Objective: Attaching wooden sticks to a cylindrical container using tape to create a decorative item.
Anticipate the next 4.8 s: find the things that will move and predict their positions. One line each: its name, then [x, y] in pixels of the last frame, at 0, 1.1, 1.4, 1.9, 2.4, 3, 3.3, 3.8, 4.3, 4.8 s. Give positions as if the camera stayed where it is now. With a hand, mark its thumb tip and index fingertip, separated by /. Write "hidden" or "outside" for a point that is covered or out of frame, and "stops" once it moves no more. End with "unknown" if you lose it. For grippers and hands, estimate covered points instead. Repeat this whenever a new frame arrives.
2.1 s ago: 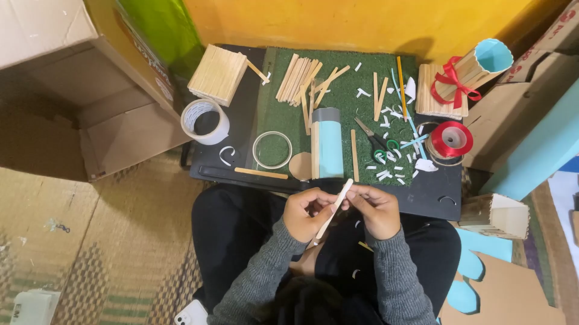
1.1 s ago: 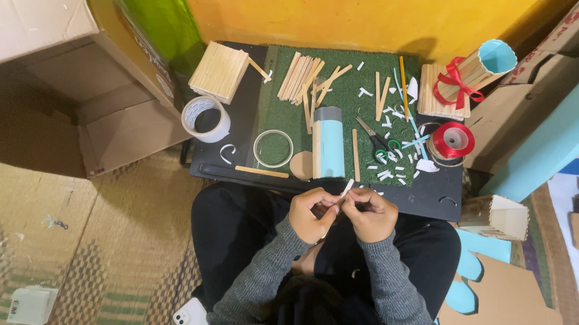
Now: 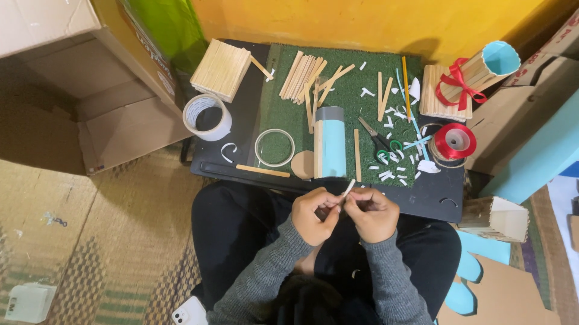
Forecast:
wooden craft stick: [338, 203] [340, 203] [338, 202] [339, 201] [343, 204] [339, 203] [339, 203] [333, 195] [342, 202] [377, 182]
left hand: [338, 207]/[342, 204] [337, 206]/[341, 202] [335, 203]/[340, 200] [331, 201]/[341, 203] [338, 207]/[342, 206] [340, 204]/[340, 196] [336, 201]/[341, 196] [331, 194]/[330, 186] [338, 202]/[337, 197] [316, 154]/[310, 148]
right hand: [346, 199]/[352, 197] [352, 199]/[350, 203] [350, 198]/[349, 199] [348, 197]/[349, 201] [353, 198]/[352, 203] [372, 187]/[369, 189] [351, 193]/[352, 194] [387, 179]/[389, 171] [343, 201]/[342, 194] [381, 180]/[370, 170]

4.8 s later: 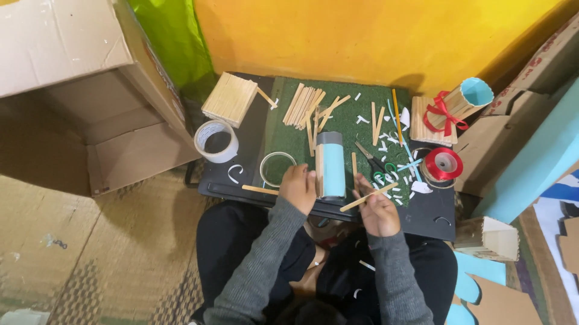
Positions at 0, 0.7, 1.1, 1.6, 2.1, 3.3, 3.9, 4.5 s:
light blue cylindrical container with sticks: [330, 165] [341, 182] [345, 184] [345, 186] [346, 186] [346, 187] stops
wooden craft stick: [369, 197] [361, 205] [353, 202] [351, 202] [351, 203] stops
left hand: [313, 172]/[307, 167] [339, 195]/[328, 164] [342, 201]/[331, 169] [343, 202]/[333, 170] [343, 205]/[332, 172] [343, 205]/[333, 173] stops
right hand: [372, 195]/[362, 186] [366, 202]/[367, 199] [357, 206]/[362, 200] [353, 205]/[359, 198] [354, 204]/[359, 198] [354, 205]/[360, 201] [352, 205]/[359, 200] [348, 206]/[361, 203]

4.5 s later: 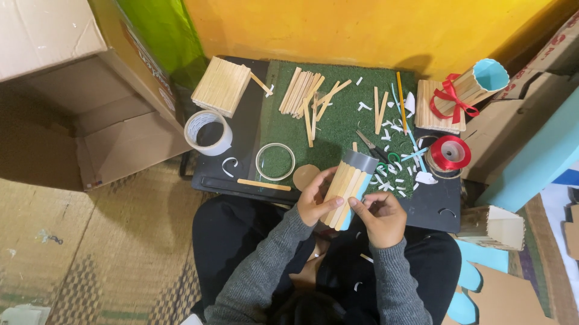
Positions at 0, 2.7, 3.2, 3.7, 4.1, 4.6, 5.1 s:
light blue cylindrical container with sticks: [349, 190] [339, 161] [335, 153] [342, 158] [345, 160] [336, 174] [313, 185]
left hand: [345, 202]/[339, 167] [350, 185]/[317, 150] [312, 154]/[326, 154] [320, 163]/[337, 162] [347, 180]/[328, 161] [335, 179]/[316, 160] [312, 168]/[307, 160]

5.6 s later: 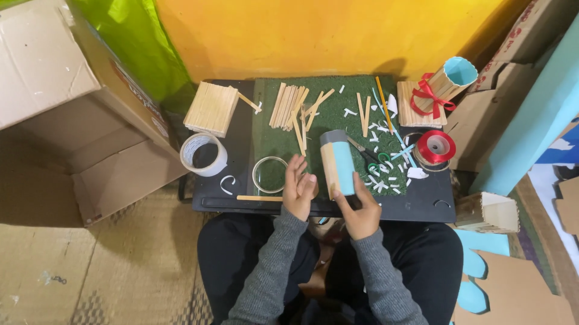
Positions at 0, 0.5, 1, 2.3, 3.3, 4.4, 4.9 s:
wooden craft stick: hidden hidden hidden hidden [275, 153] [302, 170] [302, 175]
small bunch of wooden craft sticks: hidden hidden hidden [313, 179] [293, 125] [301, 129] [301, 129]
left hand: [315, 177]/[299, 157] [289, 149]/[286, 139] [269, 132]/[270, 130] [300, 201]/[299, 192] [282, 174]/[276, 169] [272, 173]/[268, 172] [276, 174]/[271, 173]
right hand: [334, 195]/[356, 174] [329, 198]/[350, 170] [342, 200]/[358, 177] [305, 195]/[307, 189] [294, 138]/[301, 123] [309, 177]/[312, 173] [306, 187]/[305, 181]

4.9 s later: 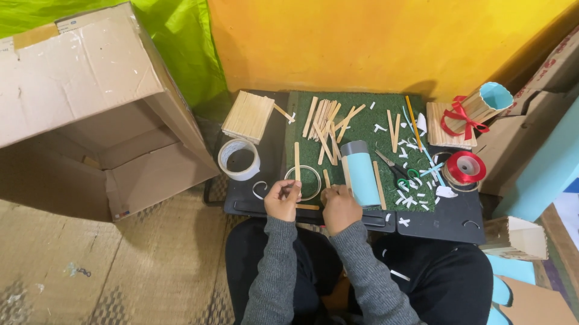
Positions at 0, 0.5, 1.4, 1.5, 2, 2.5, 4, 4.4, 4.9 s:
wooden craft stick: [298, 168] [325, 189] stops
thin roll of white tape: [302, 183] [302, 183] [302, 179] [303, 178] [306, 176] [315, 184] [319, 185] [329, 190] [323, 191]
left hand: [299, 184]/[294, 183] [328, 200]/[324, 196] [292, 198]/[298, 194] [298, 192]/[301, 192] [313, 197]/[307, 188] [323, 205]/[318, 200] [326, 207]/[322, 204] [328, 207]/[324, 194] [331, 211]/[327, 203]
right hand: [328, 198]/[327, 192] [372, 187]/[367, 177] [356, 192]/[356, 185] [353, 195]/[353, 188] [335, 201]/[337, 192] [327, 200]/[325, 194] [329, 203]/[331, 199] [338, 199]/[335, 201] [336, 200]/[334, 202]

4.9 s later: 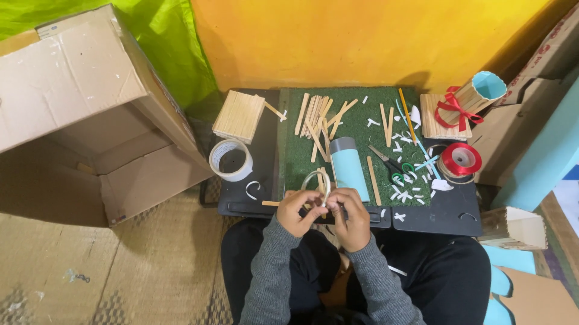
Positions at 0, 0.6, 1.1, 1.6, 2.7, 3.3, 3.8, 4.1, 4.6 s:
wooden craft stick: [320, 190] [320, 190] [320, 190] [320, 190] [318, 181] [335, 188] [336, 189] [336, 187] [341, 187]
thin roll of white tape: [316, 189] [314, 190] [317, 193] [297, 173] [302, 182] stops
left hand: [326, 208]/[322, 200] [315, 198]/[314, 205] [319, 202]/[319, 212] [304, 185]/[309, 180] [319, 197]/[314, 197] [325, 203]/[324, 209] [323, 203]/[323, 210] [324, 206]/[325, 204] [325, 214]/[327, 203]
right hand: [331, 198]/[328, 199] [316, 208]/[323, 204] [325, 206]/[331, 211] [348, 199]/[358, 175] [334, 214]/[341, 185] [327, 215]/[328, 193] [326, 214]/[328, 196] [327, 211]/[330, 198] [332, 209]/[339, 191]

